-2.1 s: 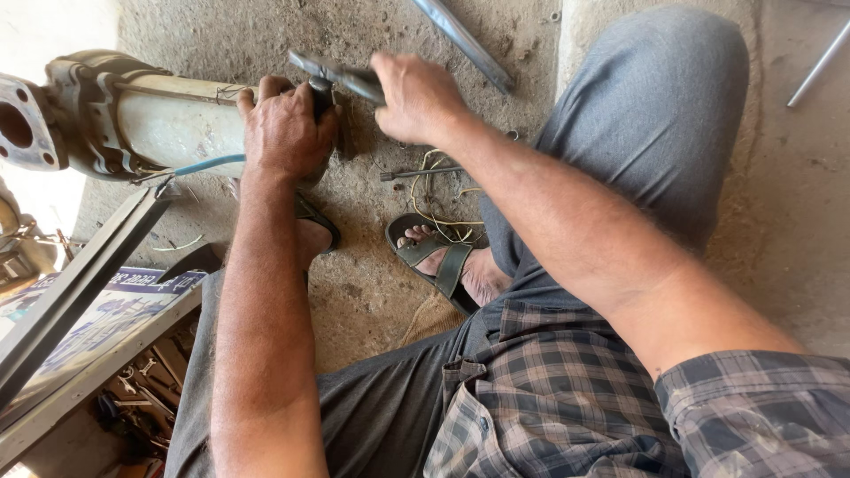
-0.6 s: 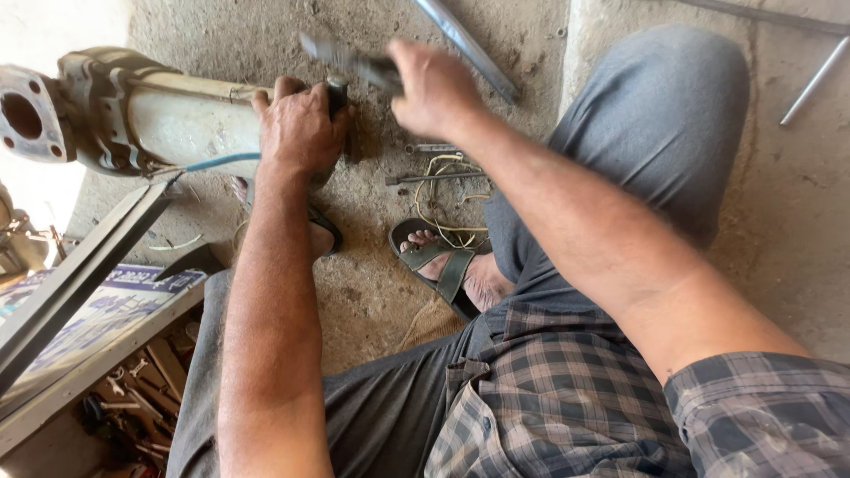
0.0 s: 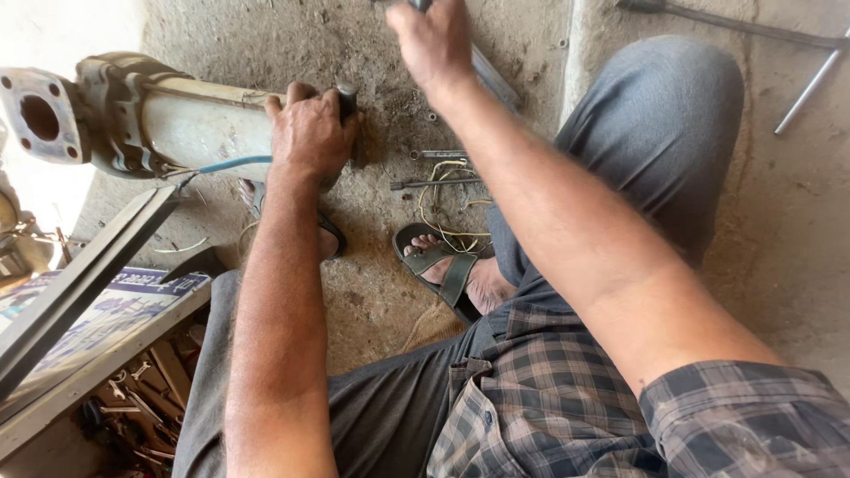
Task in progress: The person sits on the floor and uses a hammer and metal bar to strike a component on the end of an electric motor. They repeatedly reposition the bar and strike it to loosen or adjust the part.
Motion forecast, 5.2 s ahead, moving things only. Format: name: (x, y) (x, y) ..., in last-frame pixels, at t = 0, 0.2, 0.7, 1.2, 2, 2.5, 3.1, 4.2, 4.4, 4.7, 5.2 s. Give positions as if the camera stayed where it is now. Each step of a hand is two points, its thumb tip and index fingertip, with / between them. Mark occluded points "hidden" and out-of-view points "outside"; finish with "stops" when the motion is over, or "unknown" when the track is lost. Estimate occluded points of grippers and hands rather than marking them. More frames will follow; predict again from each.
dark-handled pliers: (420, 4) (368, 69) (372, 40) (413, 15) (436, 18) (415, 24) (414, 32) (435, 9) (378, 75) (379, 89) (404, 101)
short steel bar (chisel): (345, 102) (338, 107) (346, 106) (351, 96) (356, 90) (358, 99) (363, 106) (359, 94) (356, 92) (357, 101) (310, 75)
left hand: (357, 117)/(339, 115) (353, 116)/(336, 115) (356, 120)/(339, 119) (349, 107)/(343, 114) (353, 110)/(341, 124) (354, 114)/(344, 124) (349, 111)/(344, 129) (361, 108)/(349, 124) (366, 121)/(347, 128) (357, 107)/(346, 124) (321, 70)/(324, 78)
right hand: (392, 41)/(402, 29) (411, 98)/(405, 77) (406, 84)/(402, 54) (412, 53)/(419, 20) (409, 43)/(427, 22) (408, 68)/(411, 25) (430, 79)/(427, 48) (427, 35)/(442, 21) (428, 104)/(414, 83) (420, 80)/(418, 55) (422, 135)/(440, 108)

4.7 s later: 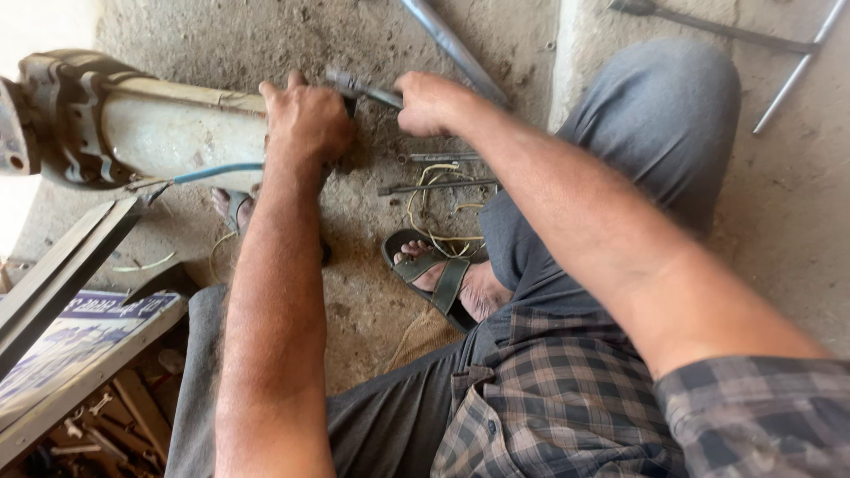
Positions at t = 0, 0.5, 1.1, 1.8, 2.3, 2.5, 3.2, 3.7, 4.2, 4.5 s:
dark-handled pliers: (372, 92) (397, 105) (401, 147) (378, 165) (373, 158) (375, 160) (370, 161) (371, 167) (371, 163) (364, 152)
short steel bar (chisel): (348, 104) (302, 77) (413, 212) hidden hidden hidden hidden hidden hidden hidden
left hand: (348, 110)/(336, 128) (314, 72)/(317, 81) (431, 205)/(432, 211) (367, 166)/(367, 158) (363, 165)/(370, 162) (360, 161)/(372, 160) (365, 159)/(370, 155) (367, 162)/(373, 161) (361, 163)/(367, 165) (346, 153)/(365, 165)
right hand: (415, 84)/(412, 58) (415, 140)/(434, 112) (419, 181)/(433, 171) (434, 206)/(418, 142) (426, 183)/(412, 130) (422, 193)/(414, 138) (406, 197)/(402, 151) (406, 205)/(403, 158) (418, 227)/(393, 160) (421, 222)/(386, 152)

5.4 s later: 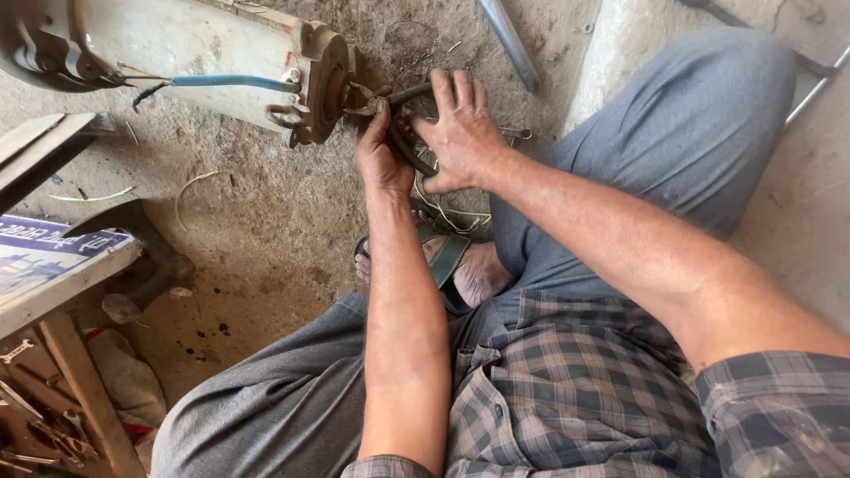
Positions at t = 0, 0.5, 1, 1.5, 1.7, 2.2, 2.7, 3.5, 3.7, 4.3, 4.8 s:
dark-handled pliers: (394, 112) (394, 122) (395, 114) (395, 120) (391, 107) (396, 113) (435, 97) stops
short steel bar (chisel): hidden hidden hidden hidden hidden hidden hidden (457, 101) (451, 85) (449, 83) (316, 86)
left hand: (381, 111)/(385, 97) (377, 112)/(374, 101) (416, 116)/(405, 82) (410, 123)/(394, 87) (404, 120)/(392, 77) (403, 113)/(393, 73) (357, 110)/(371, 90) (375, 84)/(368, 129) (339, 94)/(368, 100) (347, 91)/(373, 100) (350, 83)/(344, 74)
right hand: (430, 186)/(427, 126) (439, 197)/(436, 124) (440, 187)/(427, 132) (433, 204)/(422, 147) (420, 202)/(416, 129) (435, 188)/(437, 119) (453, 127)/(469, 116) (468, 115)/(480, 101) (466, 113)/(476, 90) (455, 109)/(484, 111) (488, 63)/(511, 9)

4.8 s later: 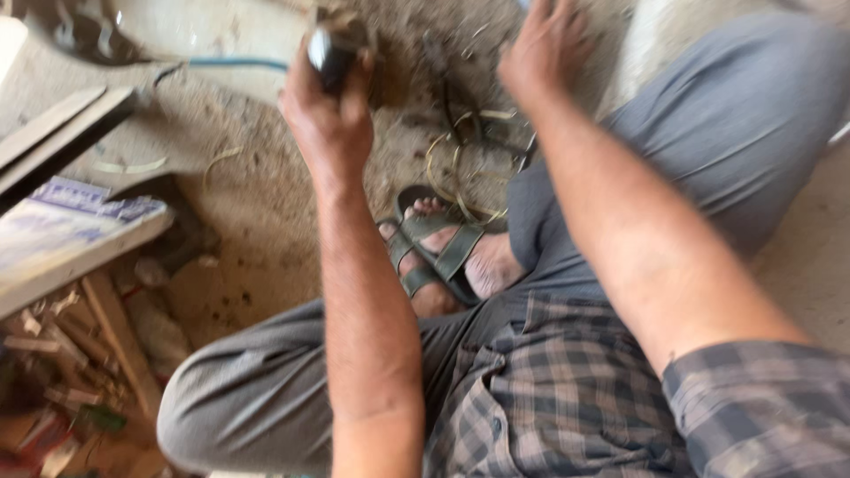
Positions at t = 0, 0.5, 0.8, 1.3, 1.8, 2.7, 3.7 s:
short steel bar (chisel): (332, 61) (382, 28) (395, 22) (392, 27) (391, 34) (394, 22) (397, 17)
steel-handled hammer: (526, 8) (523, 7) (559, 14) outside (521, 7) outside outside
left hand: (366, 59)/(362, 50) (395, 43)/(397, 20) (401, 40)/(406, 14) (400, 41)/(405, 15) (406, 47)/(398, 20) (401, 40)/(404, 11) (389, 24)/(403, 1)
right hand: (516, 48)/outside (516, 49)/(529, 46) (517, 39)/(538, 58) (514, 6)/outside (521, 2)/outside outside outside

